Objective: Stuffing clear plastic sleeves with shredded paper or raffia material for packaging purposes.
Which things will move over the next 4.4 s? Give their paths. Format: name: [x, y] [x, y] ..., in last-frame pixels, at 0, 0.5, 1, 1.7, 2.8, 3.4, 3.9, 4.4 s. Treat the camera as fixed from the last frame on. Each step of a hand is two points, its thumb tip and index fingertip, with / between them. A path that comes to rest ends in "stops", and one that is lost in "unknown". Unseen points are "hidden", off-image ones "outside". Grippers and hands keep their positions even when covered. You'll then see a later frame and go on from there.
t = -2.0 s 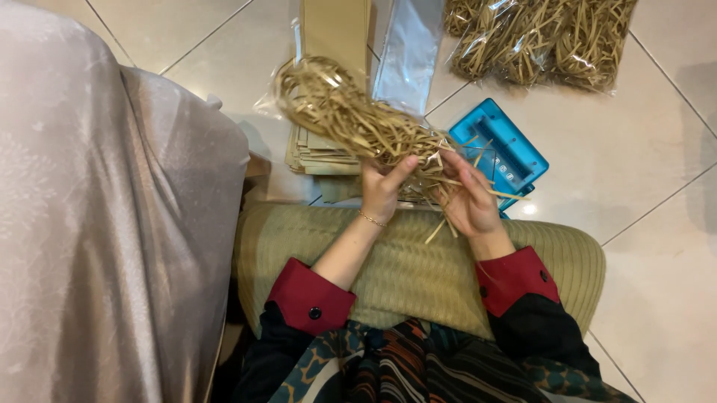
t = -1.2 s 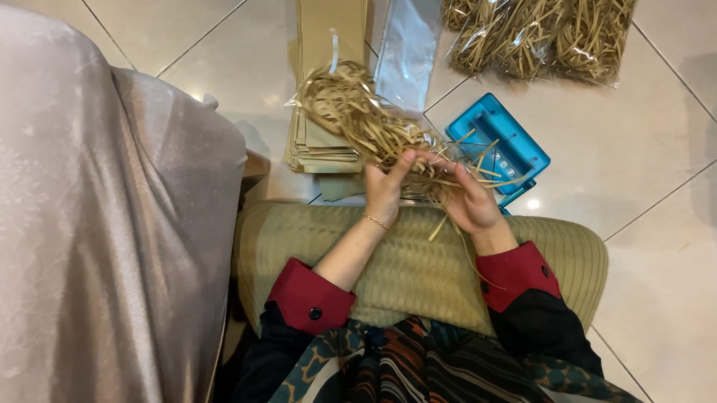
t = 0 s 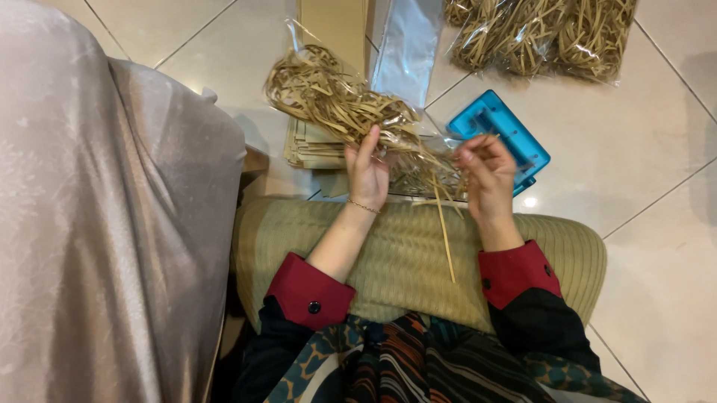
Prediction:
clear plastic sleeve of shredded paper: [345, 107] [347, 96] [350, 95] [345, 99] [358, 109] [381, 120] [367, 123] [357, 116]
handful of shredded brown paper: [421, 177] [421, 177] [405, 171] [438, 181] [426, 183] [433, 183] [434, 197] [428, 198]
left hand: [378, 131]/[370, 127] [389, 126]/[369, 121] [403, 131]/[362, 113] [391, 142]/[347, 126] [421, 151]/[365, 120] [414, 149]/[396, 133] [433, 161]/[413, 135] [421, 151]/[388, 127]
right hand: [463, 152]/[470, 144] [403, 180]/[417, 160] [397, 194]/[405, 185] [447, 168]/[432, 152] [435, 183]/[414, 174] [441, 178]/[460, 141] [437, 169]/[443, 160] [448, 167]/[463, 163]

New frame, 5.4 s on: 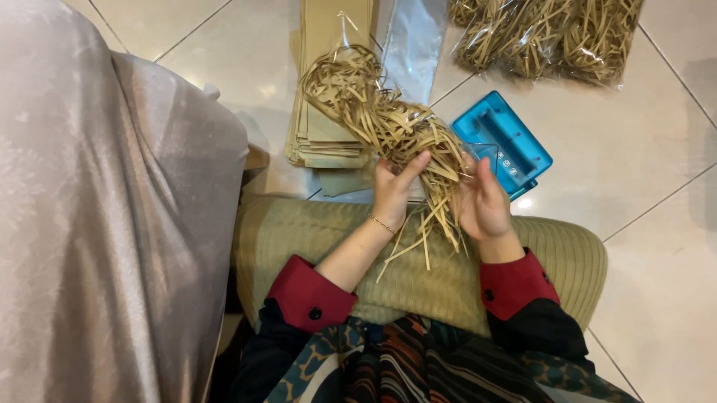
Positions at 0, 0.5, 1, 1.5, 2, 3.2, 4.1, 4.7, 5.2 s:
clear plastic sleeve of shredded paper: [383, 115] [356, 114] [368, 111] [377, 112] [364, 108] [333, 103] [359, 109] [408, 123] [361, 120]
handful of shredded brown paper: [443, 199] [428, 200] [436, 201] [442, 198] [435, 201] [426, 191] [454, 186] hidden hidden
left hand: [431, 153]/[417, 138] [389, 130]/[384, 134] [405, 133]/[395, 136] [420, 142]/[411, 142] [395, 129]/[391, 136] [371, 123]/[361, 125] [431, 158]/[392, 121] [476, 202]/[453, 153] [429, 153]/[392, 130]
right hand: [486, 152]/[443, 138] [462, 158]/[463, 151] [444, 165]/[443, 160] [461, 160]/[456, 158] [462, 169]/[456, 173] [461, 174]/[443, 178] [450, 197]/[443, 155] [465, 205]/[514, 151] [464, 183]/[487, 138]

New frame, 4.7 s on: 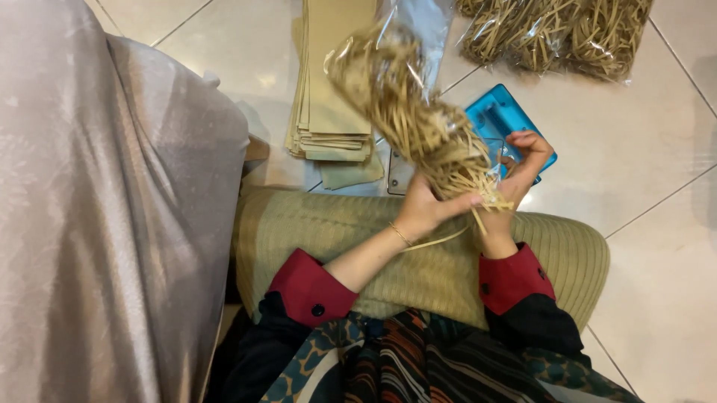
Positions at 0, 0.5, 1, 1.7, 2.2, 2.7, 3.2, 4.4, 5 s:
clear plastic sleeve of shredded paper: [412, 116] [365, 113] [372, 122] [384, 131] [379, 127] [342, 101] [342, 87] [335, 86] [335, 87]
left hand: [480, 199]/[457, 148] [433, 148]/[396, 124] [448, 167]/[421, 131] [459, 178]/[443, 147] [450, 167]/[433, 143] [411, 127]/[389, 110] [415, 128]/[398, 110] [410, 120]/[391, 105] [408, 122]/[391, 106]
right hand: [469, 202]/[520, 148] [469, 179]/[493, 134] [472, 179]/[460, 142] [473, 163]/[491, 163] [477, 173]/[462, 139] [488, 159]/[481, 149] [411, 189]/[416, 151] [406, 200]/[406, 179] [464, 172]/[445, 168]

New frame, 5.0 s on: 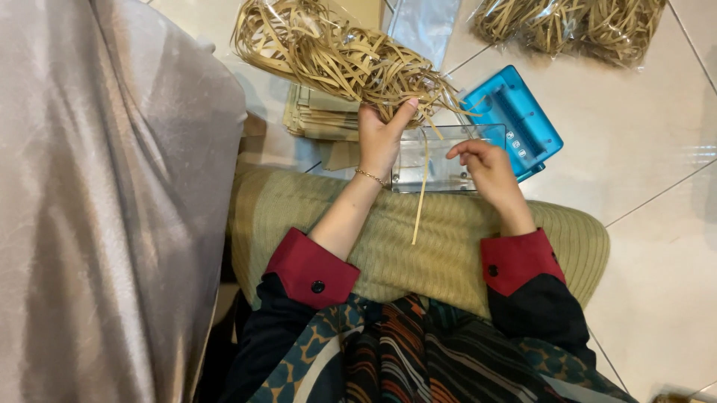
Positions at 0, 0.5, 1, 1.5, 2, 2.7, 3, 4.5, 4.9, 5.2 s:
clear plastic sleeve of shredded paper: [339, 60] [337, 62] [397, 185] [441, 318] [458, 373] outside outside [435, 400] outside outside
left hand: [415, 102]/[398, 85] [414, 104]/[392, 86] [458, 224]/[435, 195] [491, 354]/[518, 356] outside outside/[476, 367] [456, 401]/[460, 354] outside/[464, 357] outside/[467, 366] outside/[461, 365]
right hand: [469, 157]/[449, 153] [444, 151]/[438, 168] [473, 230]/[467, 232] [508, 382]/[512, 376] [521, 402]/outside outside [509, 386]/[510, 334] [480, 391]/[473, 386] outside outside

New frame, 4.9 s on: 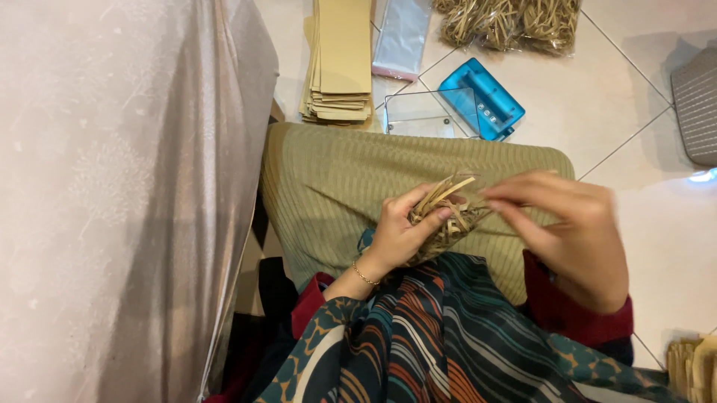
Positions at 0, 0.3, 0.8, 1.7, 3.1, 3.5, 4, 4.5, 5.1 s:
left hand: [450, 211]/[452, 187] [449, 206]/[447, 184] [456, 216]/[453, 191] [450, 225]/[451, 187] [457, 216]/[460, 192] [458, 220]/[455, 192] [460, 219]/[459, 185] [461, 222]/[470, 187] [454, 202]/[460, 184]
right hand: [484, 207]/[478, 193] [489, 213]/[516, 197] [461, 210]/[485, 163] [475, 191]/[470, 189] [473, 210]/[484, 203] [471, 195]/[471, 188] [440, 216]/[427, 197] [444, 241]/[436, 222] [462, 229]/[462, 208]

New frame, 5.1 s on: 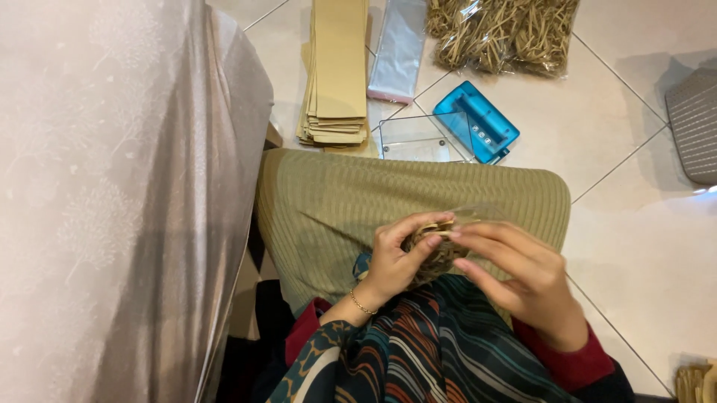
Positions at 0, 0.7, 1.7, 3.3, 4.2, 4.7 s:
clear plastic sleeve of shredded paper: [435, 251] [434, 246] [437, 233] [454, 268] [459, 206] [460, 209]
left hand: [443, 234]/[449, 215] [440, 232]/[444, 214] [431, 210]/[440, 204] [490, 257]/[504, 244] [443, 185]/[442, 175] [444, 188]/[445, 179]
right hand: [450, 262]/[449, 242] [445, 229]/[443, 226] [452, 229]/[456, 215] [510, 238]/[512, 239] unknown

